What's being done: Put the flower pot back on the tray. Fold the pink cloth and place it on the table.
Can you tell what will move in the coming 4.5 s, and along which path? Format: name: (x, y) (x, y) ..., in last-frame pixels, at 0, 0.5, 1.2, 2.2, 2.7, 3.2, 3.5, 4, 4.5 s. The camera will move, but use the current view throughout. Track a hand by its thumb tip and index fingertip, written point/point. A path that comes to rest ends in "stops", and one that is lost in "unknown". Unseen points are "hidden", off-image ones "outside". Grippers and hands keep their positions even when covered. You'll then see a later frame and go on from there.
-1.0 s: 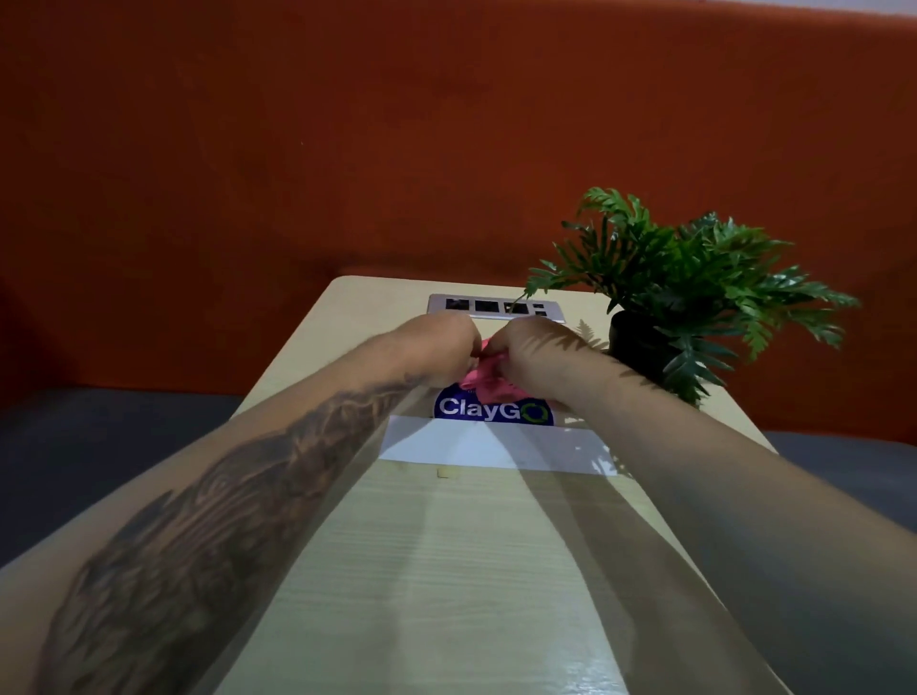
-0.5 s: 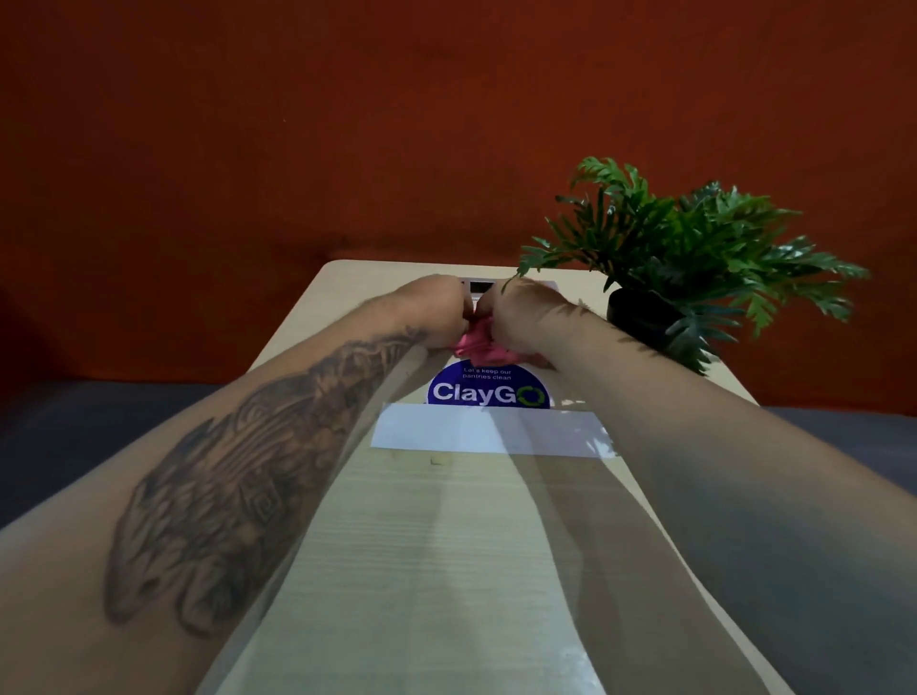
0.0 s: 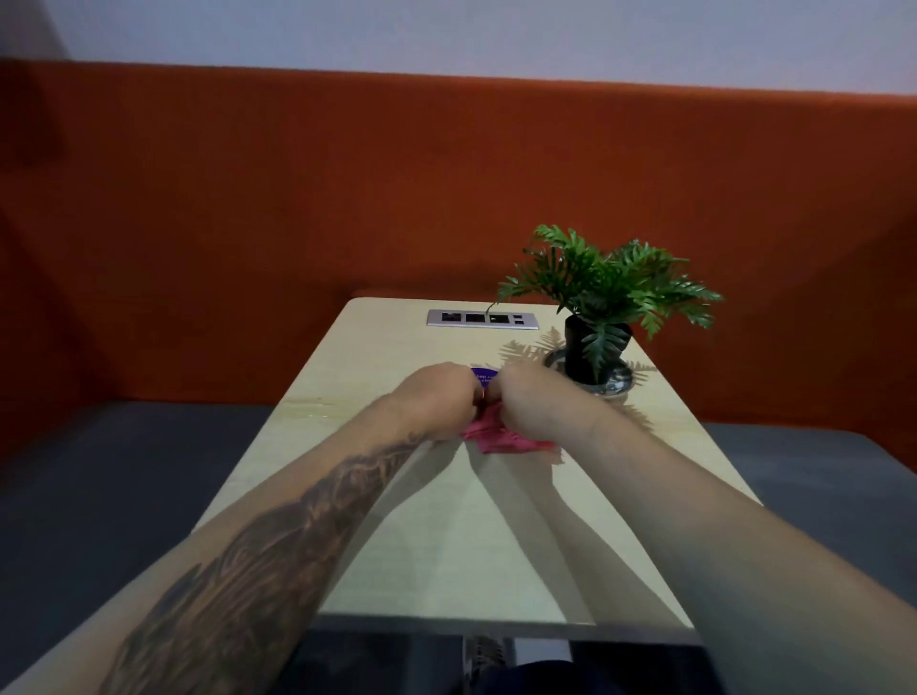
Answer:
pink cloth: (502, 433) (517, 524) (531, 529) (531, 529) (531, 529) (531, 529) (533, 526) (650, 494) (698, 527)
green plant in black pot: (599, 305) (599, 305) (599, 305) (585, 303) (498, 307) (489, 314) stops
round patterned saucer tray: (589, 380) (589, 380) (589, 380) (577, 379) (495, 386) (487, 394) stops
left hand: (466, 409)/(465, 418) (490, 497)/(484, 498) (526, 407)/(521, 415) (533, 368)/(532, 378) (441, 374)/(446, 373) (447, 394)/(450, 399) (506, 538)/(498, 506) (615, 447)/(616, 451) (664, 515)/(664, 495)
right hand: (502, 414)/(501, 418) (516, 501)/(491, 507) (608, 416)/(610, 421) (619, 379)/(614, 385) (545, 387)/(548, 393) (537, 400)/(537, 409) (549, 521)/(562, 503) (700, 471)/(703, 473) (755, 533)/(743, 526)

